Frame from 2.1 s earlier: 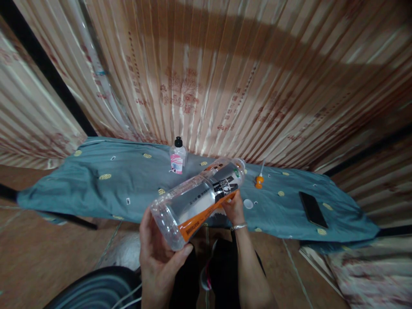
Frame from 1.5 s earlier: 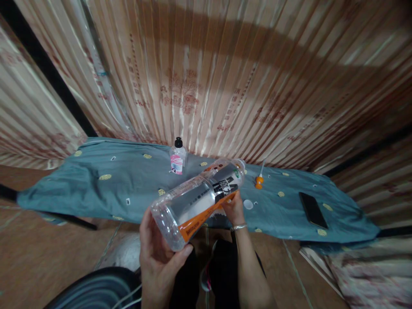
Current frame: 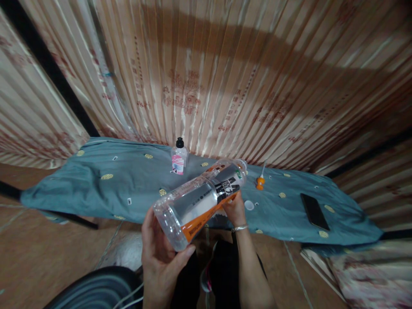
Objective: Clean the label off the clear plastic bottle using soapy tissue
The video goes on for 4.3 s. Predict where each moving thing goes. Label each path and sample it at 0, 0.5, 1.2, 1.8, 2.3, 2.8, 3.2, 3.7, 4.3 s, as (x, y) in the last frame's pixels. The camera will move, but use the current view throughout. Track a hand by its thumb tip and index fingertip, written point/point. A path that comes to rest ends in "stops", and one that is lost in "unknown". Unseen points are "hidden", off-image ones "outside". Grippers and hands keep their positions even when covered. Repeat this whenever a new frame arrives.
clear plastic bottle with orange and black label: (199, 203) (200, 202) (200, 201) (199, 201) (201, 198) (203, 195) (206, 194) (192, 191) (176, 180)
left hand: (192, 237)/(156, 205) (193, 236)/(157, 205) (193, 237)/(157, 206) (188, 236)/(155, 205) (186, 233)/(158, 204) (182, 221)/(168, 199) (190, 222)/(179, 201) (178, 212)/(184, 199) (169, 198)/(172, 193)

